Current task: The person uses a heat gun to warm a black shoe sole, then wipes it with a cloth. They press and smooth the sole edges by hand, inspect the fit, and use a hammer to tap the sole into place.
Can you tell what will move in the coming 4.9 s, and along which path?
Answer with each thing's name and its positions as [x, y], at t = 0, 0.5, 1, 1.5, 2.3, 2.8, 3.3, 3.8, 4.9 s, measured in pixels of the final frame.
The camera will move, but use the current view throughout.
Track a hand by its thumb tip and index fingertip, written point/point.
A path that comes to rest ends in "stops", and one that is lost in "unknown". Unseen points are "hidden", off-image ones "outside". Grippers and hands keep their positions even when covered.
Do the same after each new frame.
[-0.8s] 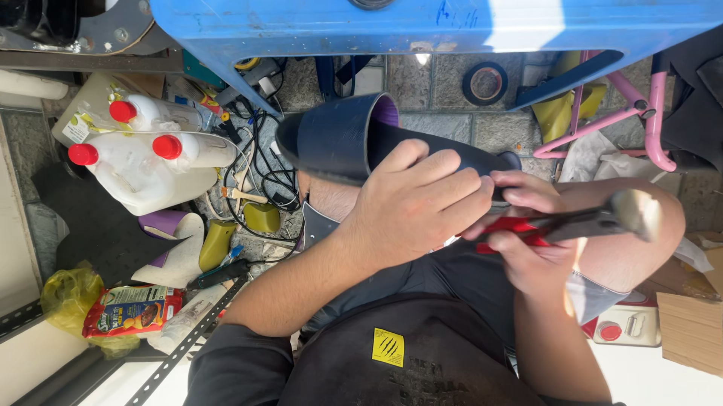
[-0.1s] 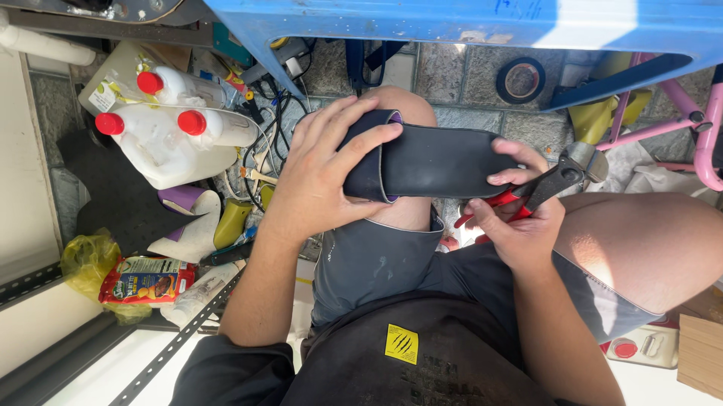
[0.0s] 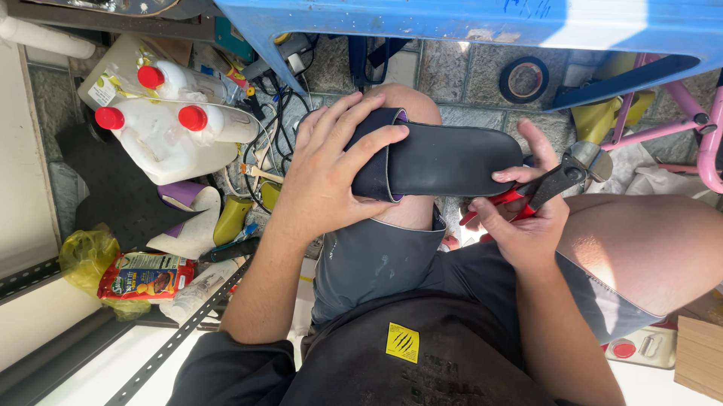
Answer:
black slide sandal with navy strap: [409, 158] [392, 152] [395, 154] [395, 151] [398, 149] [400, 148] [398, 151] [393, 154] [379, 144]
red-handled pincers: [544, 188] [521, 185] [521, 193] [517, 198] [522, 187] [528, 187] [523, 186] [525, 176] [508, 176]
left hand: [391, 206]/[402, 134] [420, 207]/[428, 157] [421, 198]/[448, 141] [428, 197]/[449, 149] [422, 195]/[448, 147] [424, 195]/[450, 148] [417, 201]/[445, 153] [379, 201]/[387, 129] [403, 190]/[407, 175]
right hand: [475, 200]/[498, 179] [454, 201]/[486, 180] [445, 198]/[488, 180] [446, 194]/[492, 180] [460, 188]/[486, 177] [464, 186]/[488, 179] [461, 196]/[482, 168] [475, 188]/[489, 169] [460, 197]/[482, 169]

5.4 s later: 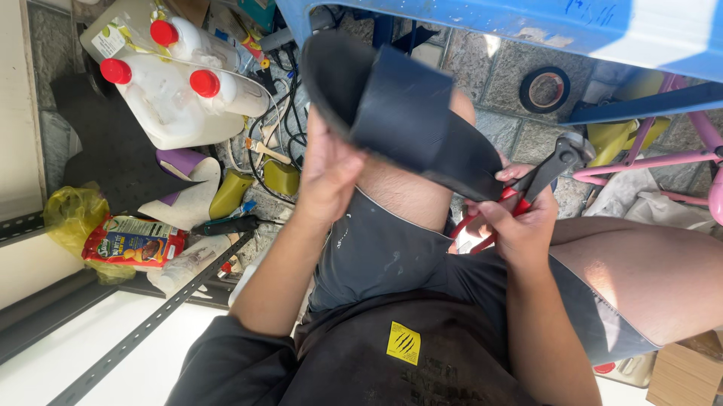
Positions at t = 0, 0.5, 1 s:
black slide sandal with navy strap: [407, 118] [411, 111] [418, 137]
red-handled pincers: [529, 189] [543, 195] outside
left hand: [358, 159]/[320, 80] [437, 169]/[354, 48] [336, 141]/[434, 92]
right hand: [483, 205]/[502, 179] [523, 186]/[530, 168] [629, 19]/outside

